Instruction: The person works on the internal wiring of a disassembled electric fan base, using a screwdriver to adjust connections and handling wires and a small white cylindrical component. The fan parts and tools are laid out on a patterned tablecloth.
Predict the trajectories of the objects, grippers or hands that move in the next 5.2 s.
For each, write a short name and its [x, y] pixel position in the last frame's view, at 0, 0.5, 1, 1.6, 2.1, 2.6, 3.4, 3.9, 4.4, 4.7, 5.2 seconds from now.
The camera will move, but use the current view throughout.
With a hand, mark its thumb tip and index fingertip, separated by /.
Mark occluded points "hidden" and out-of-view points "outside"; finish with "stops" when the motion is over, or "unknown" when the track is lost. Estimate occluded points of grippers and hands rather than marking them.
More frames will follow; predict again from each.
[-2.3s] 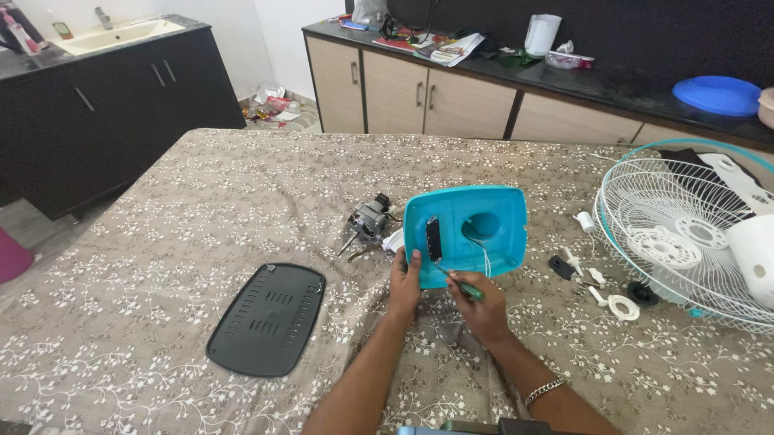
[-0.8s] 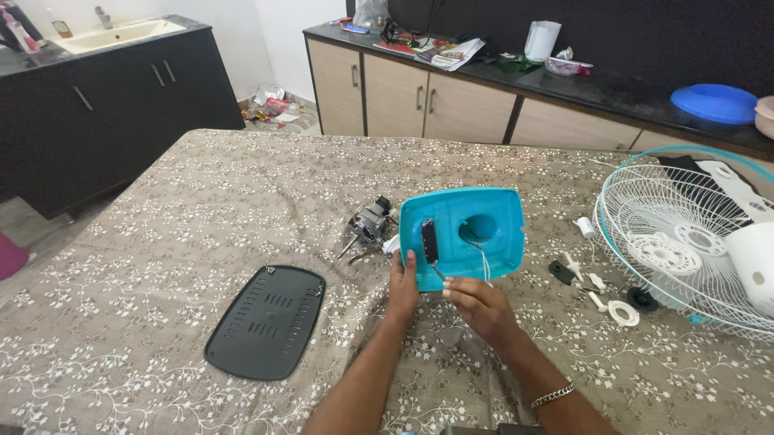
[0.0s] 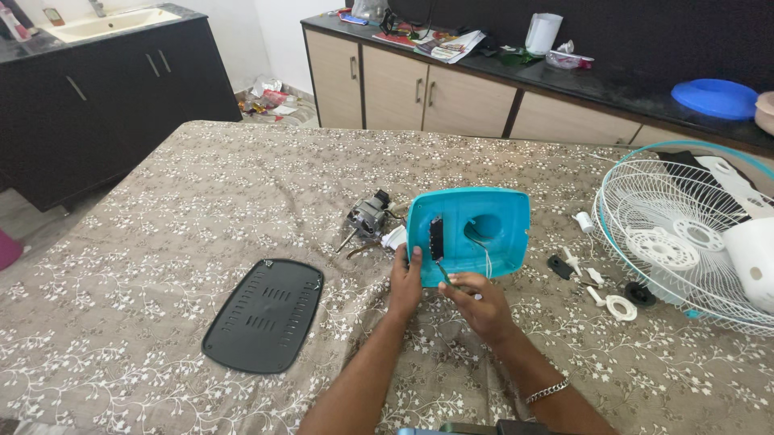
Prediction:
green-handled screwdriver: [456, 284] [455, 280] [449, 280] [442, 291] stops
left hand: [417, 248]/[420, 245] [412, 248]/[420, 245] [409, 248]/[414, 242] [416, 246]/[406, 242] [425, 254]/[397, 235] [431, 288]/[430, 264] [429, 283]/[434, 270] stops
right hand: [449, 294]/[441, 285] [449, 291]/[453, 282] [451, 298]/[444, 288] [439, 312]/[434, 304] stops

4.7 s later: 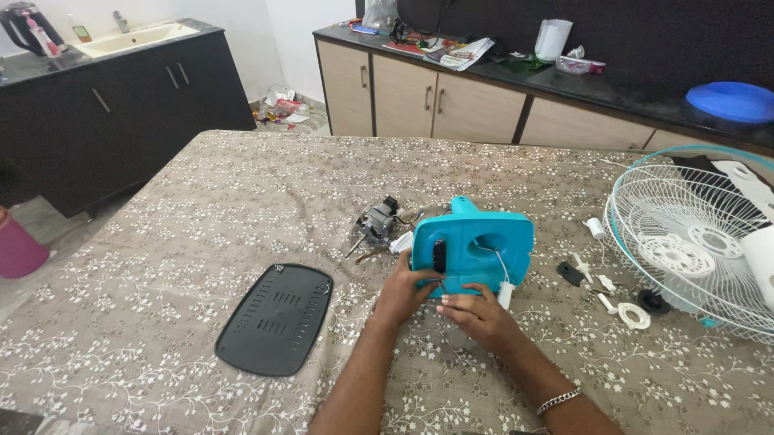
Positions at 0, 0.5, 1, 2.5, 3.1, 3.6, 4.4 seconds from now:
green-handled screwdriver: [446, 294] [446, 294] [447, 295] [462, 311] [452, 313] [453, 314] hidden
left hand: [437, 290]/[441, 276] [437, 289]/[442, 274] [438, 289]/[443, 276] [321, 286]/[316, 282] [366, 258]/[359, 248] [407, 245]/[423, 247] [405, 251]/[423, 251]
right hand: [451, 320]/[441, 309] [451, 319]/[439, 313] [452, 325]/[440, 316] [449, 314]/[447, 292] [440, 322]/[442, 299] [441, 294]/[458, 273] [430, 275]/[448, 267]

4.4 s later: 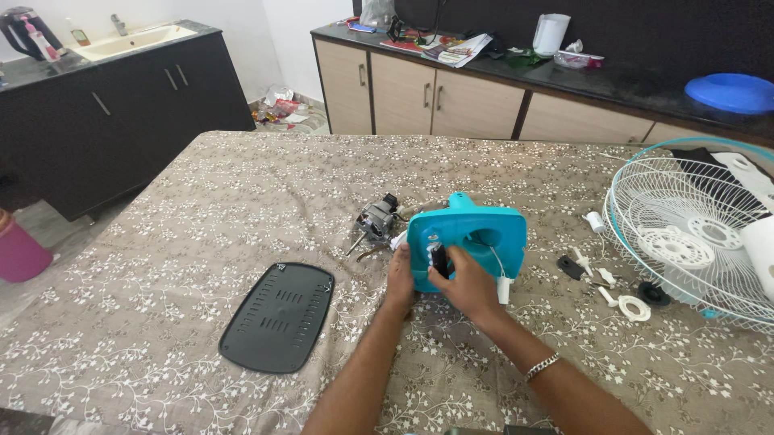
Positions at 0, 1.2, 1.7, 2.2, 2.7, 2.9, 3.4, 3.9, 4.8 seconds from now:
green-handled screwdriver: hidden [490, 293] [546, 298] [545, 301] stops
black push-button switch block: [440, 260] [558, 293] [567, 294] stops
left hand: [403, 246]/[421, 246] [483, 300]/[483, 287] [510, 309]/[509, 274] [501, 298]/[489, 276] [472, 266]/[472, 254] [472, 260]/[474, 247] [475, 259]/[472, 253] [473, 258]/[476, 249] [477, 260]/[479, 245]
right hand: [427, 269]/[446, 261] [526, 306]/[528, 296] [540, 305]/[552, 306] [518, 265]/[515, 267] [491, 260]/[486, 257] [492, 263]/[485, 258] [485, 267]/[482, 261] [484, 262]/[478, 260] [492, 264]/[485, 262]

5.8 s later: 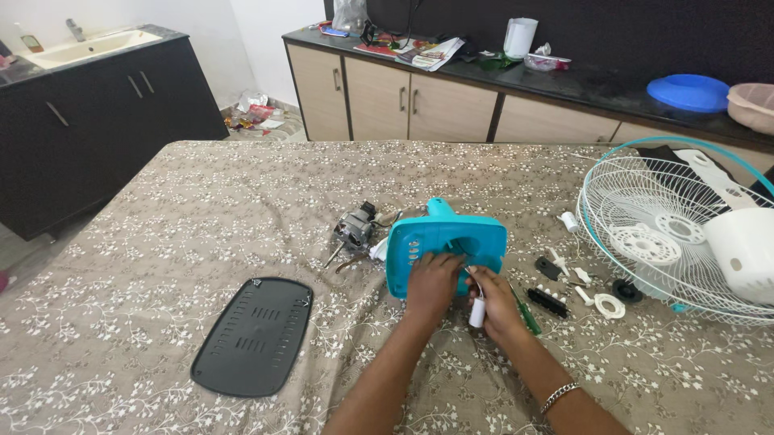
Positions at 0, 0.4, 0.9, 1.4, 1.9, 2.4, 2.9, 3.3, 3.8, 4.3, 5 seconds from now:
green-handled screwdriver: [524, 309] [524, 309] [524, 309] [524, 309] [528, 313] [513, 296] [464, 299] [456, 301] [457, 295] stops
white cylindrical capacitor with wires: [478, 313] [472, 309] [466, 308] [452, 322] [434, 313] [445, 325] [441, 319] [432, 318] stops
left hand: [456, 270]/[462, 259] [454, 280]/[456, 267] [447, 281]/[451, 277] [441, 281]/[443, 279] [442, 277]/[441, 274] [465, 294]/[464, 284] [447, 281]/[451, 275] stops
right hand: [475, 270]/[469, 272] [465, 279]/[461, 275] [460, 289]/[468, 286] [463, 279]/[449, 282] [512, 292]/[531, 287] [512, 301]/[515, 294] [467, 283]/[456, 293] [454, 289]/[444, 292] stops

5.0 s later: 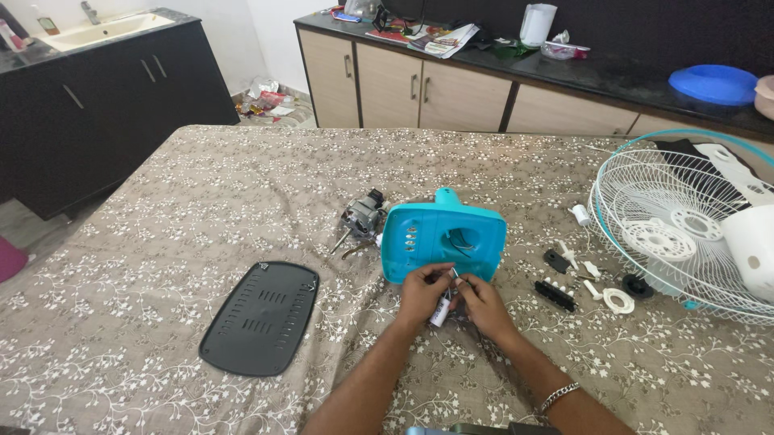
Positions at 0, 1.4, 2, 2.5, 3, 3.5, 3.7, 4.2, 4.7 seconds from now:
green-handled screwdriver: [461, 286] [463, 293] [462, 293] [461, 288] [477, 286] [463, 288] [463, 290] [493, 276] [483, 288]
left hand: [450, 276]/[453, 267] [453, 276]/[456, 268] [454, 277]/[456, 269] [452, 281]/[455, 268] [453, 278]/[451, 264] [453, 280]/[455, 271] [452, 280]/[454, 270] [448, 270]/[449, 262] [442, 267]/[434, 256]
right hand: [459, 282]/[450, 284] [464, 280]/[455, 288] [465, 281]/[455, 287] [468, 279]/[457, 288] [480, 273]/[469, 283] [464, 281]/[454, 289] [463, 283]/[455, 289] [476, 274]/[483, 283] [464, 285]/[483, 291]

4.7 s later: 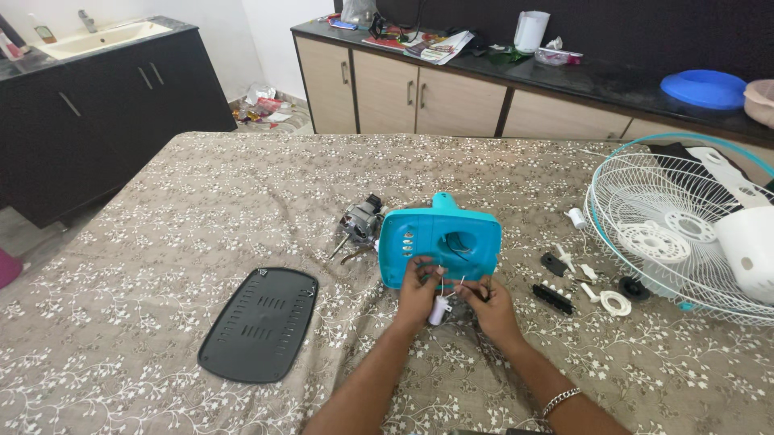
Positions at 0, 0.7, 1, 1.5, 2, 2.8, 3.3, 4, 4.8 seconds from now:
green-handled screwdriver: [481, 291] [477, 294] [469, 299] hidden hidden [466, 294] [464, 294] [465, 294] [491, 290]
white cylindrical capacitor with wires: [438, 311] [447, 313] [444, 326] [442, 324] [443, 311] [444, 316] [442, 318] [438, 315] [441, 321]
left hand: [441, 271]/[433, 260] [466, 287]/[465, 279] [462, 283]/[463, 282] [451, 274]/[451, 281] [452, 275]/[453, 271] [455, 283]/[459, 272] [453, 285]/[459, 270] [455, 282]/[457, 266] [457, 293]/[463, 272]
right hand: [463, 288]/[482, 294] [467, 292]/[475, 298] [458, 300]/[466, 302] [450, 299]/[461, 301] [475, 285]/[474, 278] [469, 287]/[460, 296] [469, 286]/[461, 298] [469, 288]/[461, 296] [497, 272]/[486, 279]

